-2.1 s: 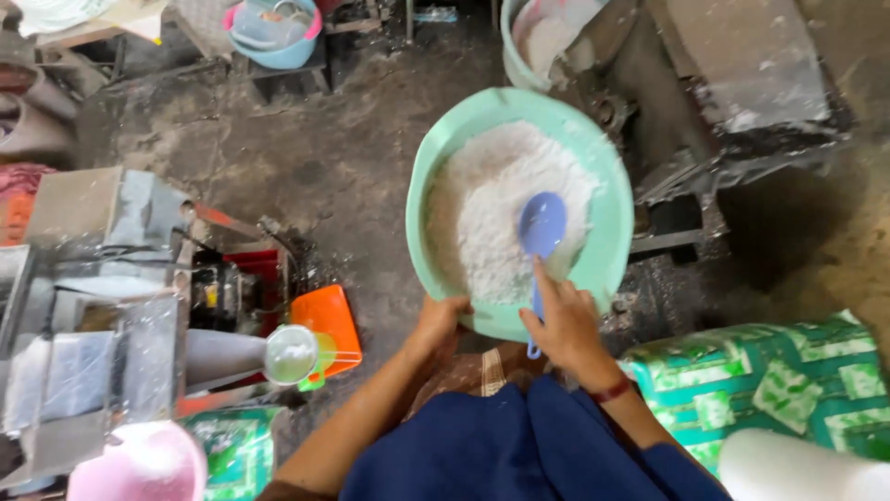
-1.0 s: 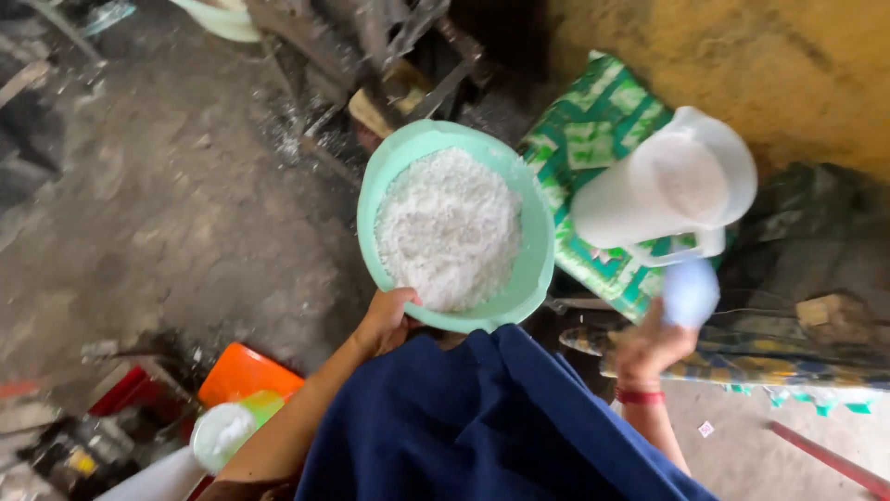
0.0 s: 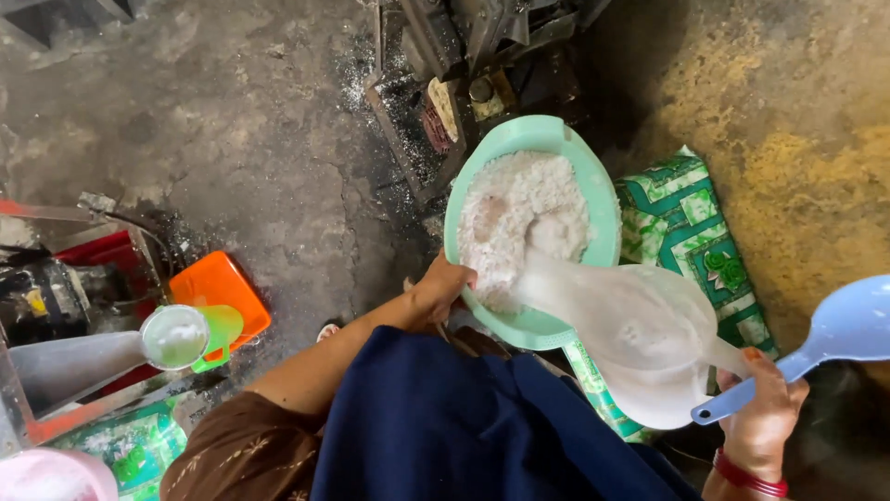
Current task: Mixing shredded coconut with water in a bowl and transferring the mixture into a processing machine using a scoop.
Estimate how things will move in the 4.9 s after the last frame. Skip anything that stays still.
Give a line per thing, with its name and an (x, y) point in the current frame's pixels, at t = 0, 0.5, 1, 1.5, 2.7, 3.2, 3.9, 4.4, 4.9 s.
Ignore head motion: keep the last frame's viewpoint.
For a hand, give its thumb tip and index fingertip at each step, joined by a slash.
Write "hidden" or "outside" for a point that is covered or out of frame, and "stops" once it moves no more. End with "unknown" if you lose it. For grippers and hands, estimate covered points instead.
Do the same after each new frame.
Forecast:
mint green plastic bowl: (533, 232) (566, 251) (557, 247) (552, 245) (552, 251) (397, 201) outside outside outside
blue plastic scoop: (820, 345) (841, 318) (813, 283) (857, 316) hidden hidden outside outside outside
translucent white pitcher: (634, 334) (647, 318) (662, 318) (684, 326) (718, 335) hidden hidden hidden hidden
left hand: (470, 285)/(466, 246) (498, 296)/(495, 264) (488, 295)/(492, 265) (480, 295)/(485, 271) (460, 286)/(465, 272) (333, 232)/(340, 219) outside outside outside
right hand: (758, 359)/(753, 365) (760, 340)/(763, 374) (752, 306)/(736, 327) (787, 328)/(778, 330) (571, 300)/(591, 295) unknown

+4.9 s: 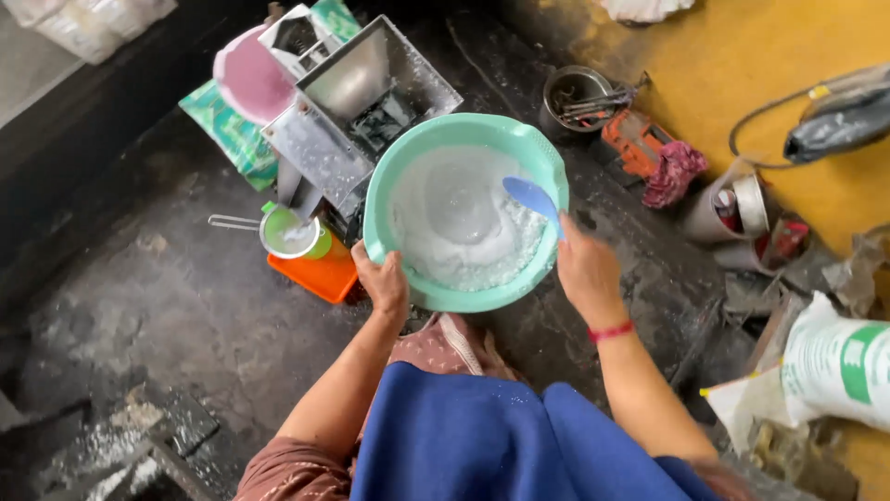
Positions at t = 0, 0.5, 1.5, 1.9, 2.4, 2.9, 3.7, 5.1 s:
blue plastic scoop: (544, 206) (484, 196) (413, 182) (428, 137) (460, 168) (467, 168) (478, 167) (421, 87)
left hand: (394, 252)/(371, 240) (396, 255)/(374, 239) (402, 227)/(383, 235) (399, 221)/(386, 234) (400, 226)/(386, 240) (401, 225)/(386, 239) (402, 226)/(386, 241) (387, 228)/(388, 244)
right hand: (566, 238)/(564, 216) (497, 204)/(493, 191) (447, 159)/(432, 164) (466, 144)/(463, 153) (486, 160)/(500, 171) (543, 204)/(555, 206) (500, 173)/(515, 178) (476, 97)/(432, 85)

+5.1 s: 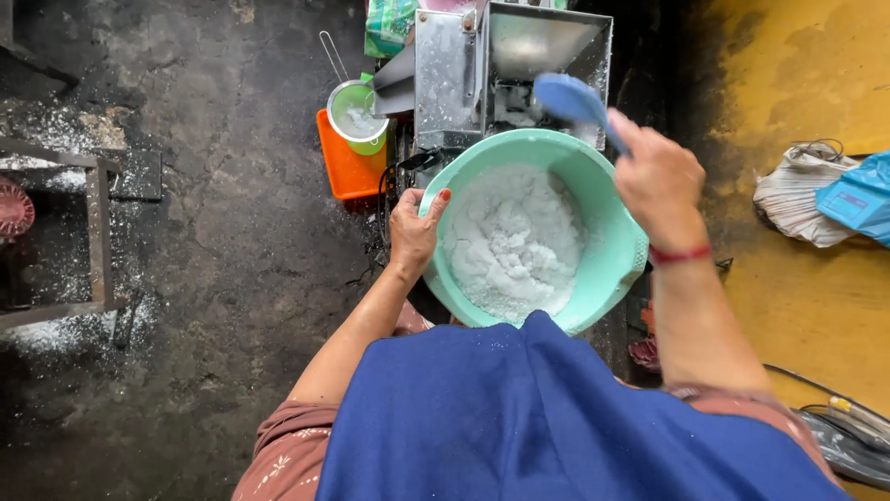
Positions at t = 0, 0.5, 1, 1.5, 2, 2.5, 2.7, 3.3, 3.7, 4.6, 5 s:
mint green plastic bowl: (533, 232) (534, 239) (533, 241) (533, 242) (530, 240) (532, 241) (533, 241) (539, 242) (534, 241) (530, 241) (517, 241)
blue plastic scoop: (591, 110) (509, 240) (519, 290) (561, 230) (593, 238) (559, 272) (561, 244) (547, 304) (551, 281) (555, 238) (571, 230)
left hand: (448, 192)/(434, 204) (457, 190)/(442, 198) (454, 194)/(439, 203) (454, 191)/(436, 202) (449, 194)/(433, 205) (451, 192)/(432, 202) (453, 192)/(435, 205) (455, 198)/(440, 213) (452, 201)/(433, 213) (444, 203)/(426, 214) (432, 201)/(416, 213)
right hand: (625, 164)/(600, 117) (545, 262)/(516, 241) (559, 316)/(532, 291) (593, 235)/(583, 211) (631, 269)/(601, 247) (562, 287)/(556, 268) (574, 270)/(564, 248) (568, 307)/(568, 306) (544, 294)/(547, 276) (556, 255)/(555, 233) (580, 246)/(575, 221)

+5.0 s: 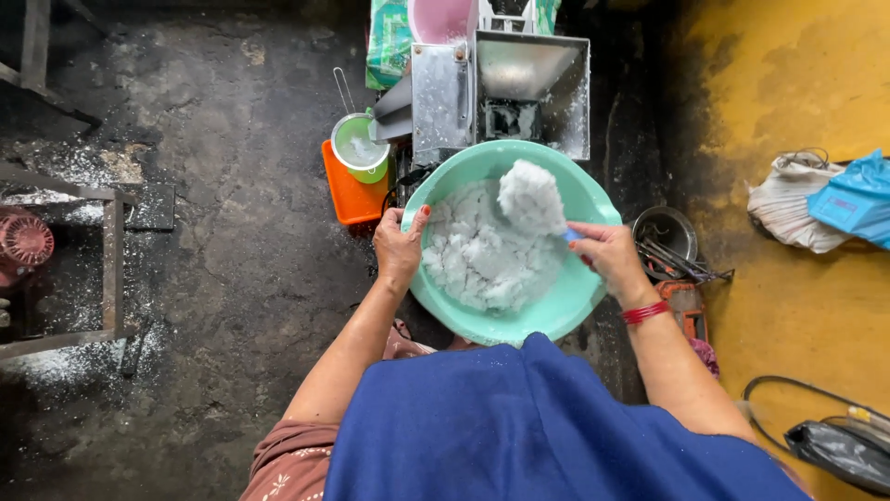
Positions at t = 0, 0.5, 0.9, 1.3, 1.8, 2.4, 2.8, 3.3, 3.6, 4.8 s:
blue plastic scoop: (562, 230) (553, 96) (485, 221) (511, 215) (528, 243) (582, 164) (545, 103) (535, 272) (544, 262) (495, 239)
right hand: (571, 244)/(565, 221) (589, 140)/(574, 119) (519, 218)/(502, 219) (538, 220)/(525, 217) (540, 247)/(535, 244) (588, 180)/(582, 164) (584, 147)/(558, 116) (546, 280)/(540, 270) (558, 277)/(549, 264) (511, 228)/(524, 240)

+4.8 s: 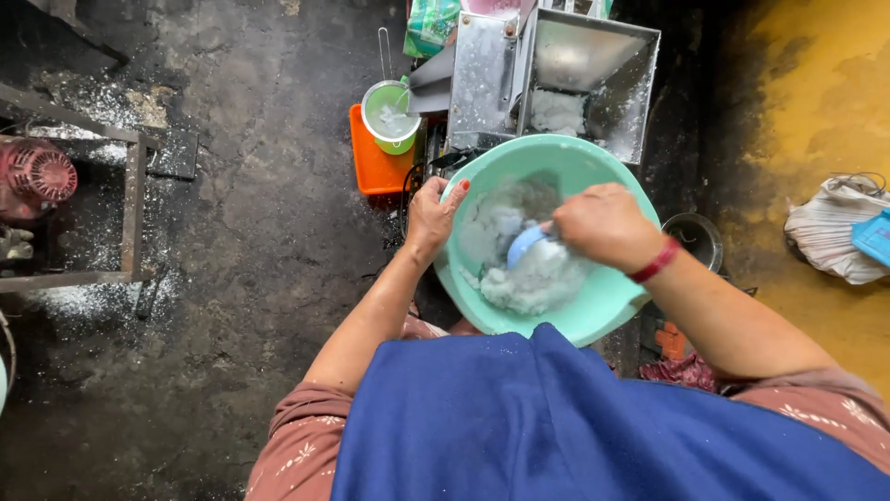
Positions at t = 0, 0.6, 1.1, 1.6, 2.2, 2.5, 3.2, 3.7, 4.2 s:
blue plastic scoop: (534, 237) (575, 163) (602, 236) (560, 254) (633, 100) (616, 121) (544, 271) (615, 221) (614, 84)
right hand: (552, 227)/(564, 240) (590, 206)/(584, 204) (618, 245)/(609, 241) (574, 261)/(566, 251) (645, 152)/(637, 110) (657, 179)/(638, 138) (549, 286)/(545, 269) (620, 245)/(613, 217) (640, 162)/(628, 114)

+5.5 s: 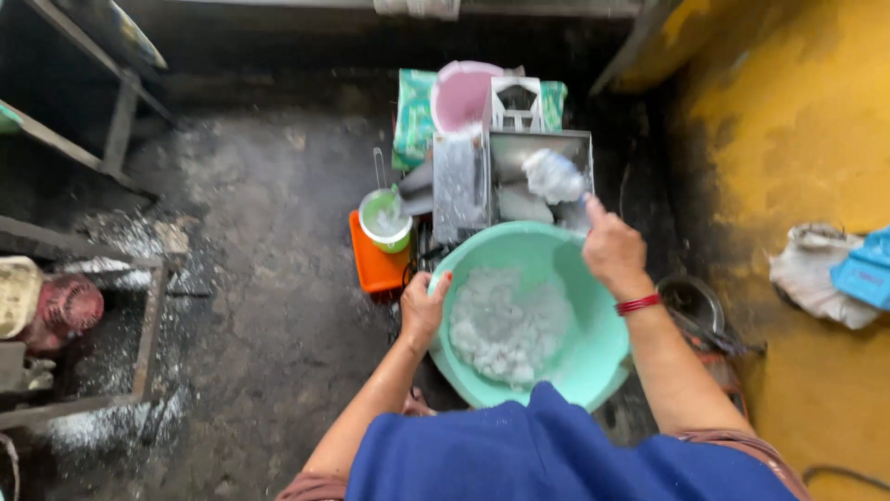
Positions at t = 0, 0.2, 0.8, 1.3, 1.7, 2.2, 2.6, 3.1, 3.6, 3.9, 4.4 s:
blue plastic scoop: (578, 193) (563, 181) (564, 276) (570, 267) (569, 270) (566, 270) (571, 263) (568, 263) (569, 266) (568, 264) (563, 273)
right hand: (592, 235)/(588, 204) (595, 232)/(578, 198) (584, 301)/(598, 301) (592, 297)/(603, 300) (588, 298)/(606, 303) (589, 297)/(606, 305) (589, 296)/(607, 303) (589, 293)/(611, 301) (591, 294)/(611, 300) (592, 292)/(609, 297) (594, 294)/(605, 294)

